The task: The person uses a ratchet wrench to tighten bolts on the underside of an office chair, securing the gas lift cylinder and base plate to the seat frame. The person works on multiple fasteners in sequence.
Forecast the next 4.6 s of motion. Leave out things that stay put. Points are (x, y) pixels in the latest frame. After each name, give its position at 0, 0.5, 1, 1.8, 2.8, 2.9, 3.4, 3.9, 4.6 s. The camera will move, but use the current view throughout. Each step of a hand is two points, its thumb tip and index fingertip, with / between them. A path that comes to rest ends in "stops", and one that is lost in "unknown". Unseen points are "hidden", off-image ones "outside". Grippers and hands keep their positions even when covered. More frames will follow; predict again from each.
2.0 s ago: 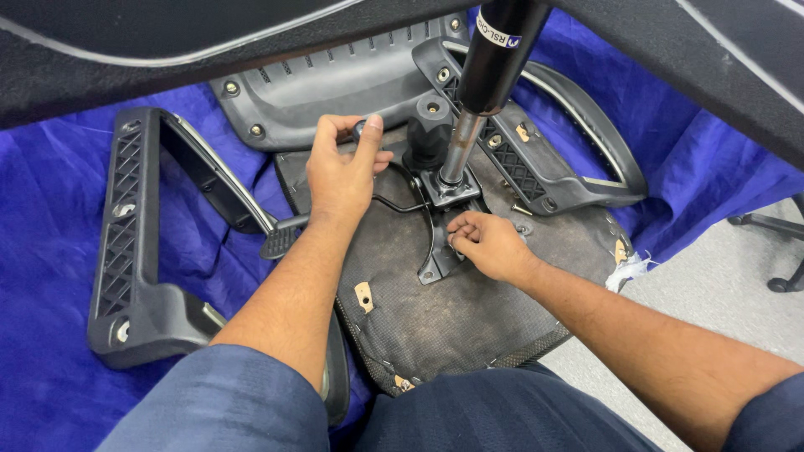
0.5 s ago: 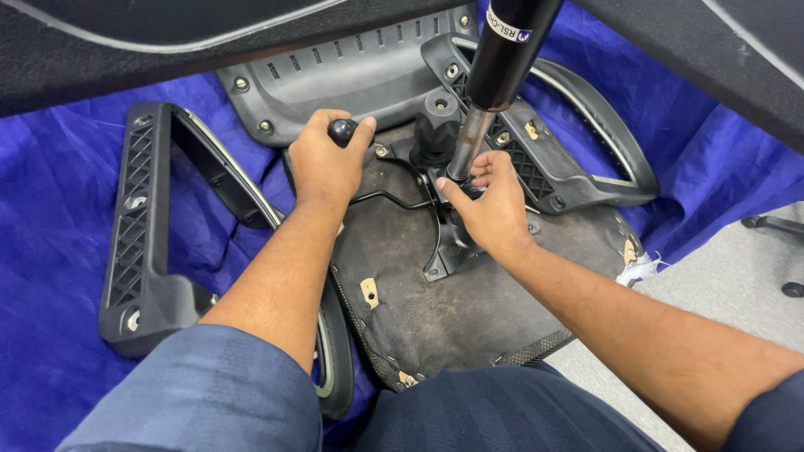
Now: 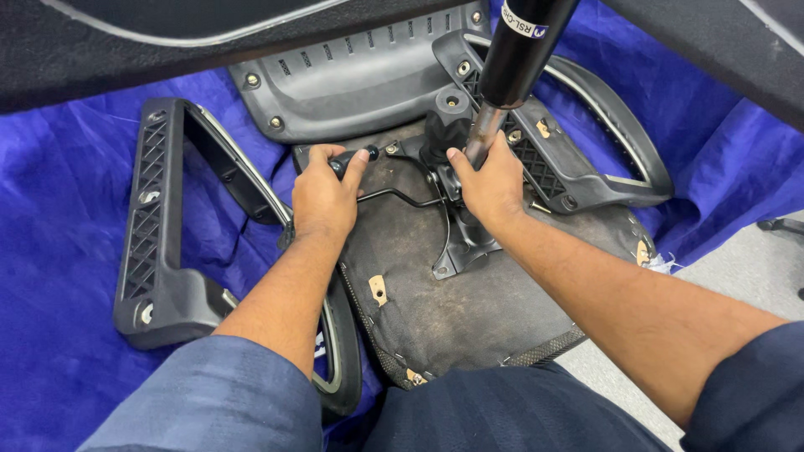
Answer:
black-handled screwdriver: (353, 158) (360, 166) (360, 167) (358, 170) (365, 176) (365, 178) (348, 165) (417, 156) (437, 125)
black office chair: (467, 249) (467, 250) (468, 250) (468, 245) (467, 244) (467, 245) (469, 248) (469, 248) (487, 250)
left hand: (365, 152)/(342, 155) (373, 167)/(341, 164) (376, 168)/(339, 166) (377, 172)/(339, 172) (377, 178)/(345, 179) (376, 174)/(345, 179) (364, 161)/(336, 160) (389, 171)/(374, 154) (391, 207)/(394, 205)
right hand: (452, 153)/(478, 148) (456, 155)/(480, 146) (456, 153)/(481, 144) (453, 154)/(473, 143) (453, 154)/(473, 141) (453, 154)/(475, 140) (408, 197)/(412, 162) (406, 169)/(409, 141) (422, 137)/(446, 113)

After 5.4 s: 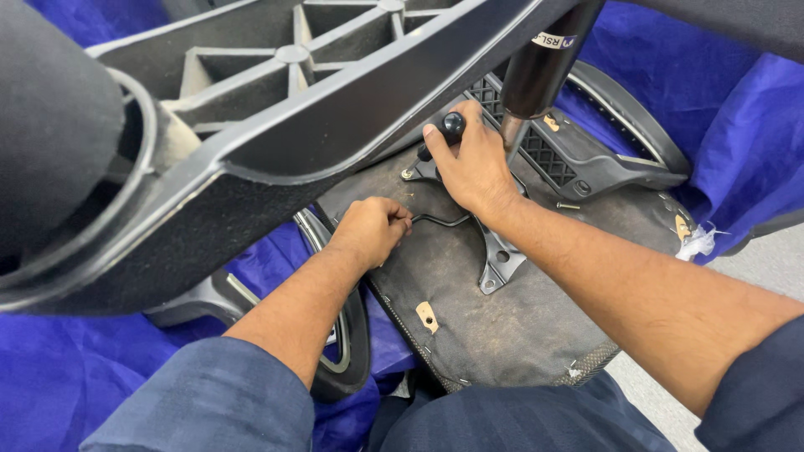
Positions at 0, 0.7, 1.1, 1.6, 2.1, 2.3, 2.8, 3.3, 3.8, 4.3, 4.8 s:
black-handled screwdriver: (443, 132) (445, 150) (469, 203) (463, 173) (454, 163) (450, 161) (441, 159) (451, 179) (442, 150) (438, 138) (432, 128)
right hand: (428, 132)/(454, 121) (436, 168)/(456, 147) (460, 228)/(472, 208) (431, 196)/(449, 168) (422, 181)/(442, 155) (417, 180)/(438, 155) (408, 179)/(428, 152) (458, 205)/(469, 181) (432, 160)/(450, 140) (426, 145)/(445, 128) (420, 140)/(441, 113)

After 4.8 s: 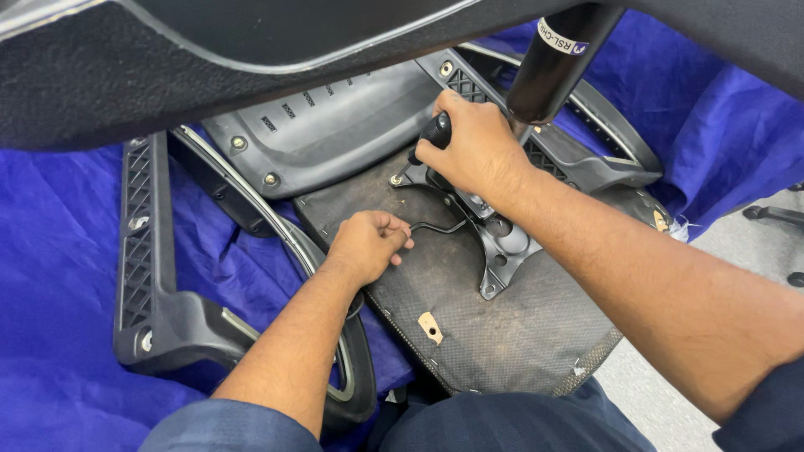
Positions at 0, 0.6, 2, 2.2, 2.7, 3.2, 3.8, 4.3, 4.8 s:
black-handled screwdriver: (432, 134) (426, 133) (424, 140) (425, 140) (423, 144) (424, 145) (425, 144) (451, 169) (638, 186)
left hand: (404, 234)/(406, 235) (405, 233)/(406, 235) (408, 232)/(408, 233) (410, 233)/(409, 236) (410, 233)/(409, 237) (405, 227)/(408, 230) (434, 197)/(430, 200) (431, 232)/(422, 230) (414, 228)/(391, 219)
right hand: (421, 147)/(441, 119) (424, 142)/(434, 118) (415, 136)/(432, 120) (424, 132)/(435, 114) (412, 130)/(433, 120) (417, 135)/(436, 119) (416, 141)/(433, 121) (457, 182)/(473, 169) (562, 205)/(563, 216)

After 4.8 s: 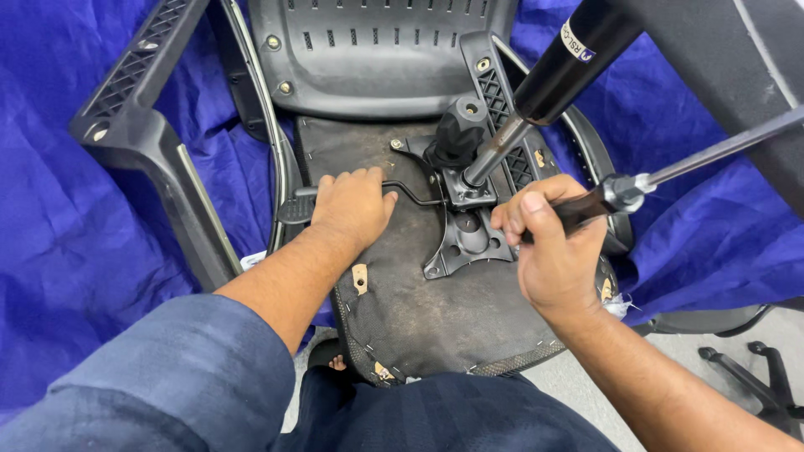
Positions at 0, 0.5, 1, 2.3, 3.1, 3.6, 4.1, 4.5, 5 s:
black-handled screwdriver: (603, 201) (634, 197) (658, 187) (604, 123) (465, 125) (367, 99) (357, 92) (352, 89) (352, 85)
black office chair: (470, 249) (470, 247) (469, 247) (470, 227) (478, 230) (486, 232) stops
left hand: (394, 197)/(376, 183) (391, 191)/(376, 183) (383, 184)/(375, 187) (380, 179)/(368, 187) (391, 176)/(379, 166) (392, 116)/(369, 106) (381, 104)/(361, 98) (377, 101)/(355, 94) (376, 99)/(355, 91)
right hand: (531, 198)/(529, 212) (565, 191)/(562, 212) (586, 181)/(583, 200) (550, 142)/(552, 159) (451, 139)/(470, 121) (447, 149)/(453, 145) (461, 186)/(461, 188) (459, 195)/(459, 198) (461, 194)/(458, 194)

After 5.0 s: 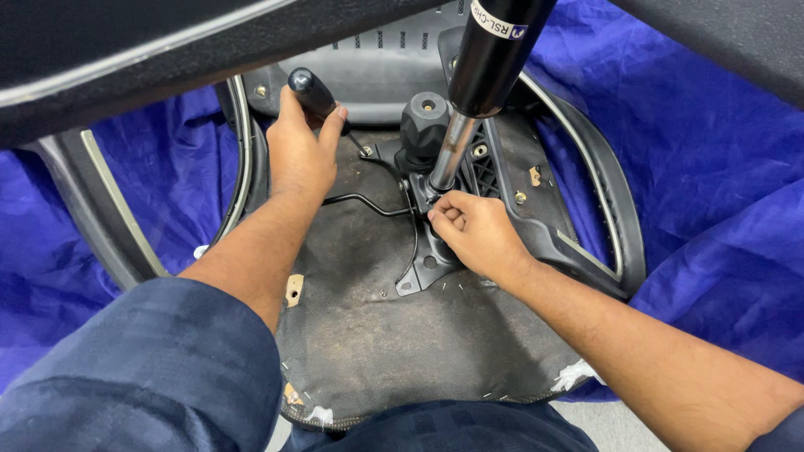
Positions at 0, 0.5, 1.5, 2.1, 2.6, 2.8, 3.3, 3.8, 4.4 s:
black-handled screwdriver: (315, 98) (318, 89) (321, 87) (324, 87) (330, 104) (327, 101) (342, 121) (361, 117) (373, 124)
left hand: (341, 112)/(320, 104) (342, 102)/(321, 95) (345, 100)/(323, 90) (349, 105)/(326, 91) (353, 113)/(332, 105) (346, 104)/(333, 105) (374, 123)/(338, 135) (382, 125)/(345, 130) (348, 181)/(327, 171)
right hand: (434, 216)/(435, 217) (435, 215)/(435, 215) (433, 216)/(436, 218) (432, 218)/(436, 221) (432, 220)/(434, 222) (431, 220)/(435, 222) (424, 195)/(424, 197) (345, 122)/(370, 90) (372, 122)/(385, 108)

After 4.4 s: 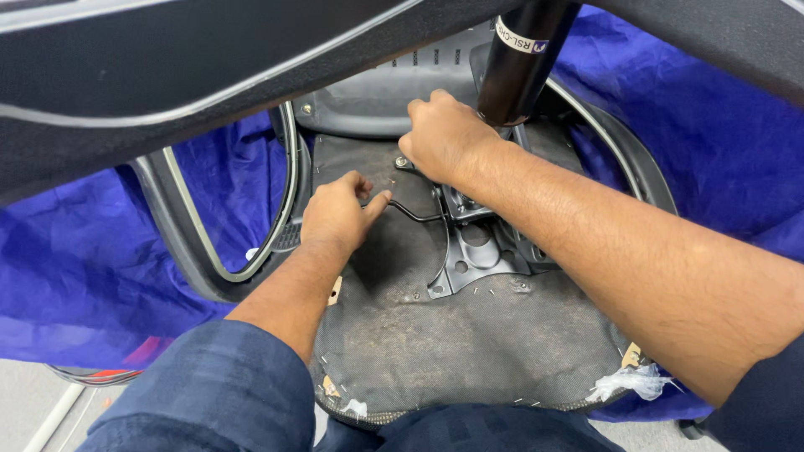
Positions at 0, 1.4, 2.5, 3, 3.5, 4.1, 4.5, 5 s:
black-handled screwdriver: (412, 142) (411, 136) (405, 123) (407, 131) (408, 117) (406, 132) (410, 123) (405, 135)
left hand: (390, 196)/(370, 188) (386, 202)/(371, 211) stops
right hand: (412, 140)/(423, 126) (414, 121)/(415, 120) (406, 124)/(408, 103) (405, 102)/(413, 95) (406, 123)/(404, 100) (411, 108)/(409, 86) (411, 135)/(400, 92) (397, 106)/(409, 88)

